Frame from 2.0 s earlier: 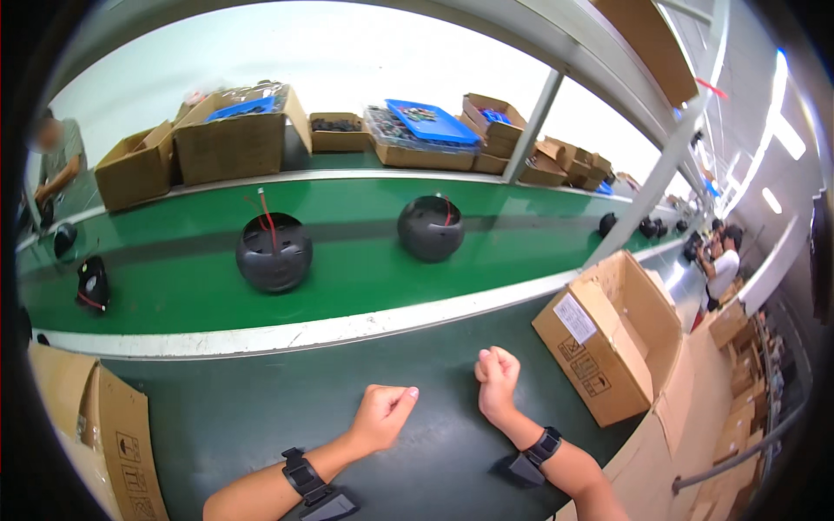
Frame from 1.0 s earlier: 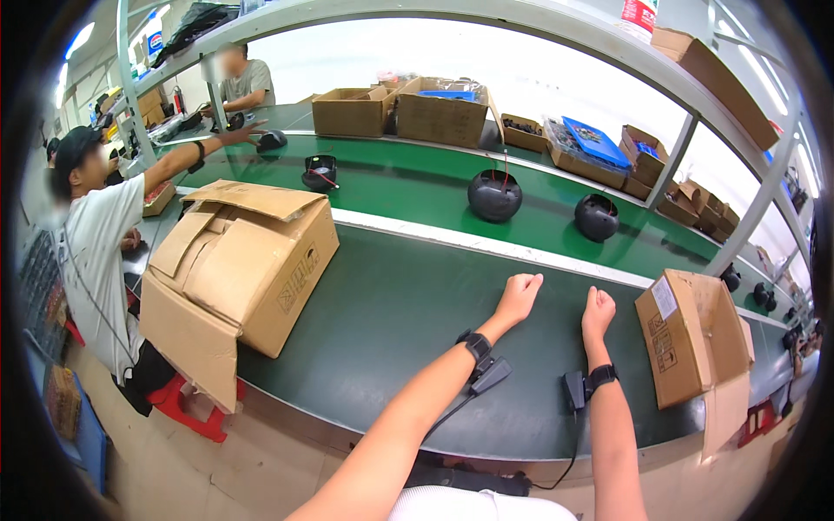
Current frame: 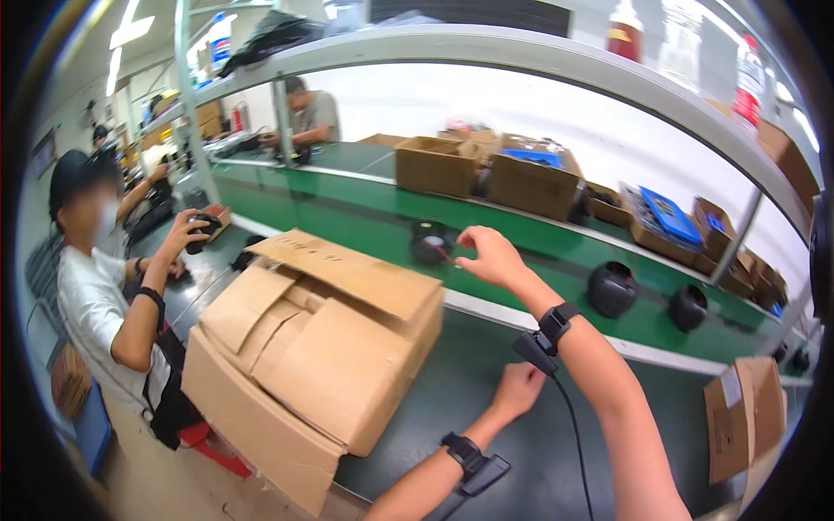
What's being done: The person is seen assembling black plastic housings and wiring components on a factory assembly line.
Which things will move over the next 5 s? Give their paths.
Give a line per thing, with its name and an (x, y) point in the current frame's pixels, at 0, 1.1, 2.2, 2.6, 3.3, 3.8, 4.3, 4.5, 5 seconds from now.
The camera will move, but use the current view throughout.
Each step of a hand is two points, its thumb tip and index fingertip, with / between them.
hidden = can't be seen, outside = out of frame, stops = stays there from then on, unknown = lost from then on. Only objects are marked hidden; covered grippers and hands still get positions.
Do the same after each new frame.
black housing half with red wires: (431, 242) (555, 359) (585, 437) (576, 455) (594, 446) (593, 445) (591, 460) (600, 450) (590, 453)
left hand: (545, 363)/(537, 374) (484, 344)/(488, 353) (566, 428)/(587, 416) (566, 437)/(588, 423) (584, 430)/(592, 429) (582, 427)/(588, 426) (593, 443)/(596, 440) (596, 440)/(598, 441) (590, 435)/(591, 443)
right hand: (459, 260)/(464, 243) (546, 374)/(553, 367) (597, 450)/(600, 449) (579, 436)/(589, 428) (611, 425)/(611, 424) (604, 445)/(613, 444) (592, 442)/(600, 427) (611, 436)/(614, 406) (595, 431)/(591, 416)

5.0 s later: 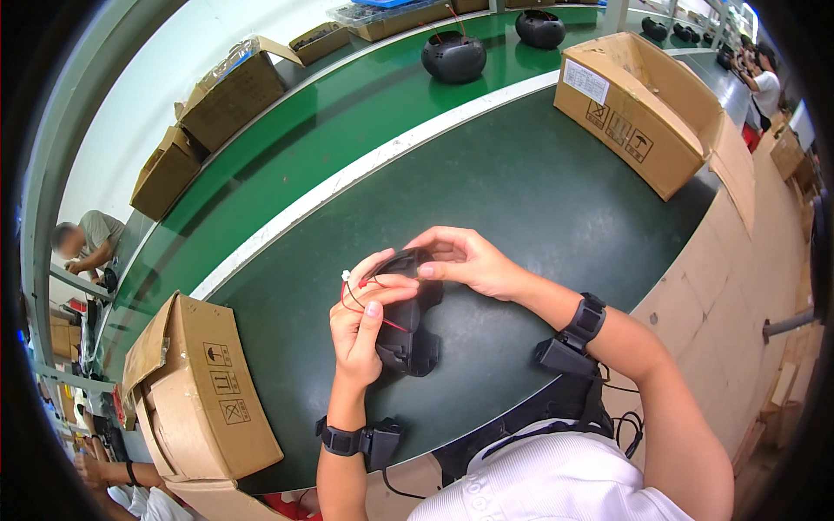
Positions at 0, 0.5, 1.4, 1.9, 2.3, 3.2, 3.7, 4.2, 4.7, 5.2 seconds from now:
black housing half with red wires: (408, 317) (408, 320) (439, 302) (388, 283) (371, 203) (378, 246) (384, 273) (340, 300) (363, 318) (363, 311)
plain black housing half: hidden hidden hidden (145, 416) (145, 416) (138, 399) (86, 408) (364, 321) (410, 331) (419, 296)
left hand: (381, 302)/(416, 292) (379, 307)/(413, 290) (410, 289)/(432, 269) (364, 248)/(369, 232) (350, 242)/(359, 226) (251, 277)/(251, 262) (354, 244)/(359, 229) (314, 284)/(331, 269) (337, 287)/(359, 275) (339, 290)/(361, 275)
right hand: (420, 270)/(407, 254) (418, 279)/(410, 256) (450, 261)/(439, 231) (112, 418)/(100, 399) (143, 416)/(144, 410) (132, 395)/(135, 383) (54, 347)/(60, 329) (367, 194)/(377, 206) (395, 214)/(397, 222) (428, 265)/(404, 229)

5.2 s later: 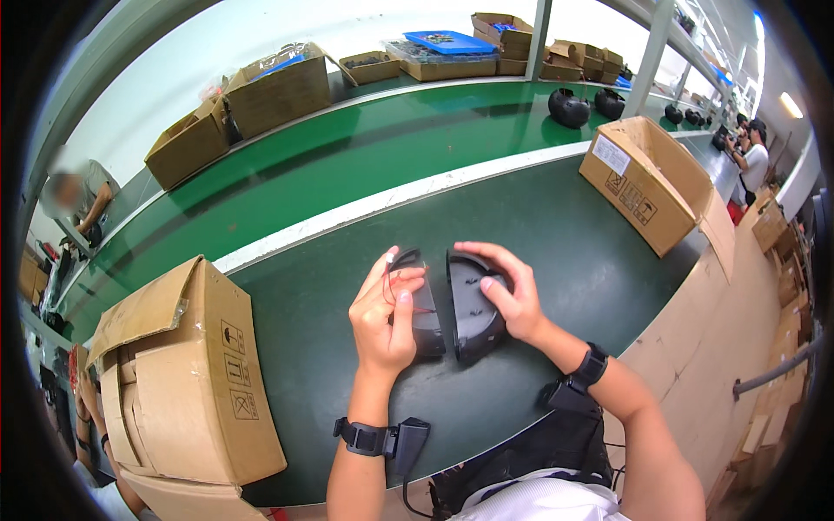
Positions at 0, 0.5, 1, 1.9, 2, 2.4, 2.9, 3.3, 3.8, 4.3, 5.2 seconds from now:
black housing half with red wires: (422, 313) (427, 312) (432, 314) (436, 323) (437, 322) (435, 326) (434, 284) (428, 287) (416, 292) (422, 293) (425, 295)
plain black housing half: (476, 306) (466, 306) (471, 307) (479, 315) (481, 313) (469, 305) (461, 267) (457, 270) (446, 277) (445, 271) (445, 268)
left hand: (405, 288)/(423, 279) (417, 293)/(432, 292) (423, 296)/(438, 289) (439, 321)/(445, 296) (443, 319)/(450, 295) (437, 302)/(373, 251) (466, 297)/(385, 247) (448, 296)/(384, 249) (443, 292)/(379, 246) (454, 306)/(394, 249) (463, 311)/(408, 252)
right hand: (483, 281)/(466, 246) (477, 265)/(449, 249) (477, 271)/(456, 249) (483, 232)/(452, 256) (468, 238)/(419, 260) (480, 240)/(435, 258) (495, 235)/(457, 231) (485, 239)/(447, 232) (480, 241)/(463, 219) (452, 279)/(463, 264) (446, 286)/(452, 284)

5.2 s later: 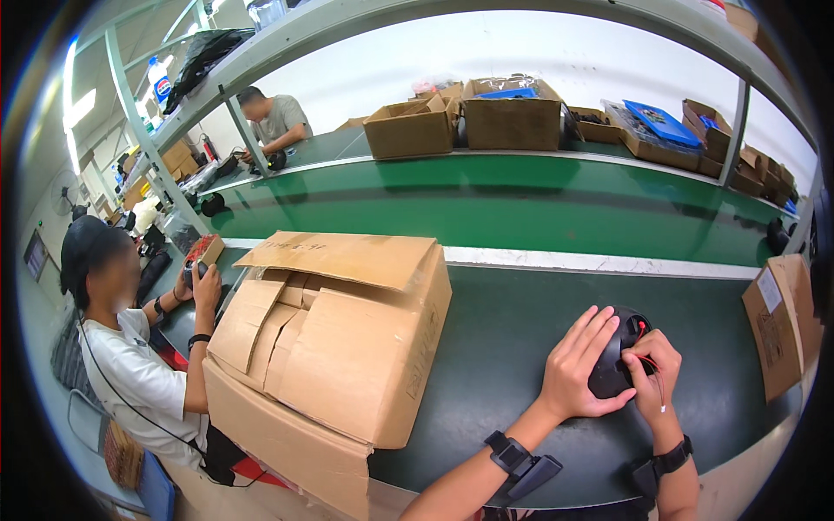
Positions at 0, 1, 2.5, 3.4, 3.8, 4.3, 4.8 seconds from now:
right hand: (625, 356)/(630, 356) (620, 361)/(626, 359) (626, 365)/(634, 362) (627, 360)/(636, 362) (633, 356)/(640, 359) (641, 358)/(650, 327) (646, 351)/(650, 342)

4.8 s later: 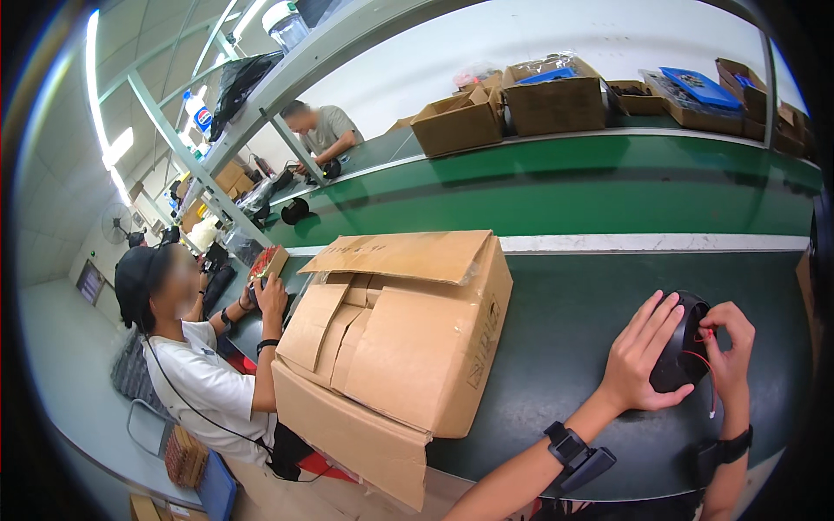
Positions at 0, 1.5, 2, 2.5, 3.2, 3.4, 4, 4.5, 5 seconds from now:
plain black housing half: (698, 336) (695, 338) (701, 333) (698, 326) (699, 316) (700, 313) (683, 335) (694, 342) (697, 339)
left hand: (685, 377)/(679, 306) (681, 373)/(672, 299) (685, 374)/(677, 303) (687, 370)/(675, 297) (686, 375)/(677, 299) (685, 371)/(676, 295) (672, 373)/(659, 302) (678, 376)/(659, 298) (682, 376)/(670, 300)
right hand: (705, 334)/(708, 323) (705, 325)/(710, 321) (710, 327)/(714, 327) (706, 339)/(708, 323) (711, 330)/(710, 323) (711, 326)/(712, 321) (686, 321)/(699, 312) (699, 327)/(701, 323) (700, 323)/(703, 321)

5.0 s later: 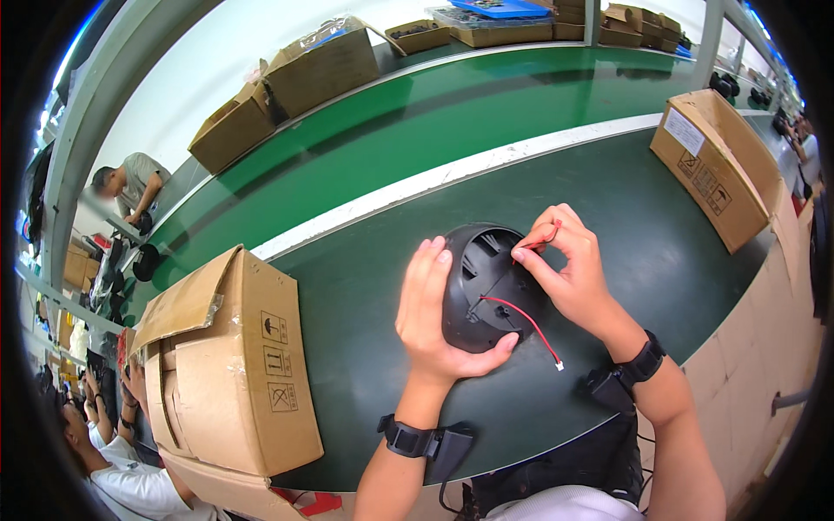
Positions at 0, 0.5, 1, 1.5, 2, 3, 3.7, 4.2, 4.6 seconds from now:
black housing half with red wires: (474, 292) (489, 298) (490, 291) (490, 294) (459, 297) (488, 295) stops
plain black housing half: (519, 277) (515, 267) (517, 259) (519, 261) (498, 272) (531, 273) stops
left hand: (516, 324)/(450, 251) (521, 324)/(457, 253) (521, 319)/(459, 246) (521, 322)/(458, 250) (481, 290)/(423, 246) (483, 290)/(453, 242) (482, 287)/(454, 243) (483, 300)/(448, 246) (484, 290)/(453, 248)
right hand: (518, 255)/(522, 250) (531, 267)/(541, 267) (537, 253)/(549, 257) (542, 251)/(550, 255) (565, 215)/(527, 200) (558, 230)/(510, 223) (558, 225)/(508, 221) (565, 232)/(511, 220) (558, 230)/(512, 223)

